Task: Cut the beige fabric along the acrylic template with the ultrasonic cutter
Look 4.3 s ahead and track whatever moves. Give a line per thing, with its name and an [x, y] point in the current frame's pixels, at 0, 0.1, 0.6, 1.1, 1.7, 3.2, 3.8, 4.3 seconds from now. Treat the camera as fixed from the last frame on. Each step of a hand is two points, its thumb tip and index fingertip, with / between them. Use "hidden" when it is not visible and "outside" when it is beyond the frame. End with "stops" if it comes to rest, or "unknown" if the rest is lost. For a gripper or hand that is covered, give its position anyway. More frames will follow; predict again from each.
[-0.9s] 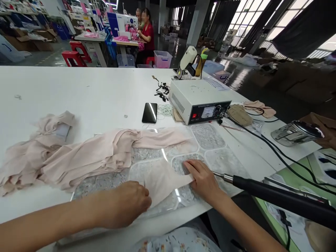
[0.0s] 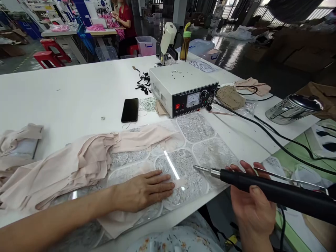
black handheld ultrasonic cutter: [278, 193] [275, 191] [259, 195] [248, 193] [241, 188] [232, 186] [231, 193] [231, 193]
right hand: [252, 182]/[258, 167] [253, 181]/[254, 165] [262, 189]/[256, 179] [248, 189]/[243, 183] [244, 183]/[243, 184] [235, 185]/[233, 178] [236, 190]/[234, 186] [235, 191]/[233, 185]

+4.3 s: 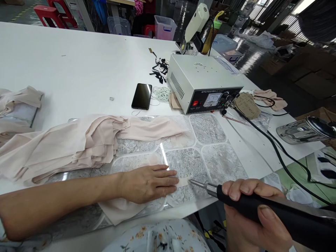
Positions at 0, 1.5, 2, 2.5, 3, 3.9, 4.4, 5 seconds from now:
beige fabric piece: [131, 204] [131, 204] [132, 204] [135, 197] [146, 184] [149, 182] [146, 180] [145, 183]
black handheld ultrasonic cutter: [272, 211] [268, 220] [275, 220] [282, 210] [295, 187] [293, 177] [290, 178] [290, 199]
left hand: [165, 195]/[176, 190] [165, 193]/[176, 190] [167, 199]/[177, 190] [167, 182]/[175, 177] [173, 176]/[186, 169] [174, 176]/[173, 173] [172, 178]/[170, 173] [170, 178]/[171, 176]
right hand: [261, 205]/[259, 198] [251, 208]/[248, 203] [256, 208]/[254, 200] [249, 191]/[254, 185] [255, 171]/[254, 165] [255, 163]/[252, 158] [254, 164]/[253, 159] [257, 185]/[256, 174]

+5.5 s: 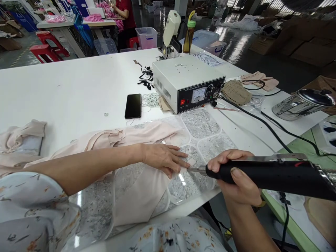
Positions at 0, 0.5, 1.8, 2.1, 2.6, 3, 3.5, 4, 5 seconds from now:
beige fabric piece: [147, 188] [146, 188] [145, 191] [145, 191] [145, 191] [145, 192] [145, 192] [146, 191] [173, 193]
black handheld ultrasonic cutter: [261, 175] [259, 177] [240, 179] [238, 178] [235, 181] [234, 182] [231, 187] [250, 196] [288, 189]
left hand: [172, 178]/[171, 177] [171, 179]/[170, 178] [175, 183]/[170, 177] [172, 181]/[169, 179] [172, 181]/[169, 179] [171, 181]/[169, 178] [172, 181]/[168, 178] [171, 177]/[168, 177] [168, 199]/[175, 179]
right hand: [232, 168]/[232, 159] [229, 170]/[230, 163] [216, 173]/[216, 167] [213, 173]/[216, 169] [213, 177]/[212, 170] [210, 176]/[212, 172] [207, 180]/[207, 175] [228, 188]/[225, 179] [256, 178]/[252, 168]

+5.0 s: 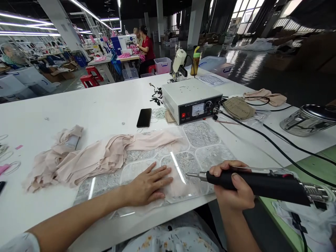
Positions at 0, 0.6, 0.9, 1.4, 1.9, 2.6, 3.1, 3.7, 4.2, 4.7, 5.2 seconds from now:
black handheld ultrasonic cutter: [257, 185] [239, 173] [236, 168] [223, 162] [223, 160] [226, 158] [223, 157] [218, 157] [216, 153] [216, 153] [231, 159]
left hand: [163, 195]/[172, 178] [167, 186]/[174, 177] [168, 185]/[174, 177] [167, 181]/[170, 181] [169, 182]/[169, 180] stops
right hand: [233, 176]/[230, 167] [222, 169]/[219, 161] [222, 166]/[218, 156] [210, 160]/[207, 154] [212, 159]/[208, 153] [215, 156]/[215, 149] [213, 156]/[212, 149] [206, 155]/[209, 152] [204, 151]/[204, 148] [204, 151]/[204, 148] [218, 157]/[215, 152]

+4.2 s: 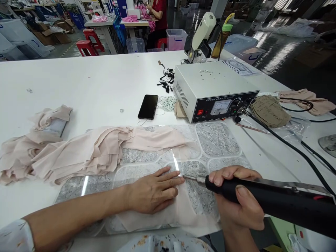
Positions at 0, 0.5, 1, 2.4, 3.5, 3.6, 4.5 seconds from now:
beige fabric piece: [170, 212] [171, 212] [172, 210] [183, 211] stops
black handheld ultrasonic cutter: [262, 197] [263, 197] [292, 215] [299, 218] [280, 206] [279, 206] [289, 216]
left hand: [173, 200]/[173, 196] [173, 200]/[173, 196] [174, 200]/[181, 192] [178, 207]/[186, 196] [179, 209]/[188, 196] [178, 209]/[187, 196] [179, 213]/[188, 197]
right hand: [237, 184]/[239, 179] [237, 184]/[239, 179] [263, 201]/[256, 190] [270, 204]/[265, 193] [244, 188]/[247, 180] [243, 187]/[246, 180] [256, 199]/[257, 191]

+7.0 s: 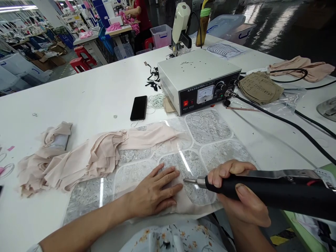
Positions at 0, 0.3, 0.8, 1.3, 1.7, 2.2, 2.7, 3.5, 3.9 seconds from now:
beige fabric piece: [180, 200] [179, 199] [179, 199] [172, 192] [172, 194] [173, 194] [173, 196] stops
black handheld ultrasonic cutter: [262, 190] [261, 189] [259, 189] [266, 195] [260, 196] [263, 201] [261, 202] [259, 205] [258, 208]
left hand: [175, 203]/[181, 186] [175, 202]/[182, 187] [175, 201]/[183, 187] [168, 193]/[177, 178] [169, 198]/[177, 181] [170, 200]/[177, 182] [170, 200]/[177, 184] [171, 202]/[178, 184] [172, 204]/[178, 189]
right hand: [238, 182]/[236, 174] [236, 184]/[233, 174] [231, 181]/[231, 175] [241, 186]/[237, 177] [234, 190]/[230, 180] [241, 193]/[235, 182] [241, 194]/[234, 182] [239, 200]/[231, 189] [239, 202]/[230, 191]

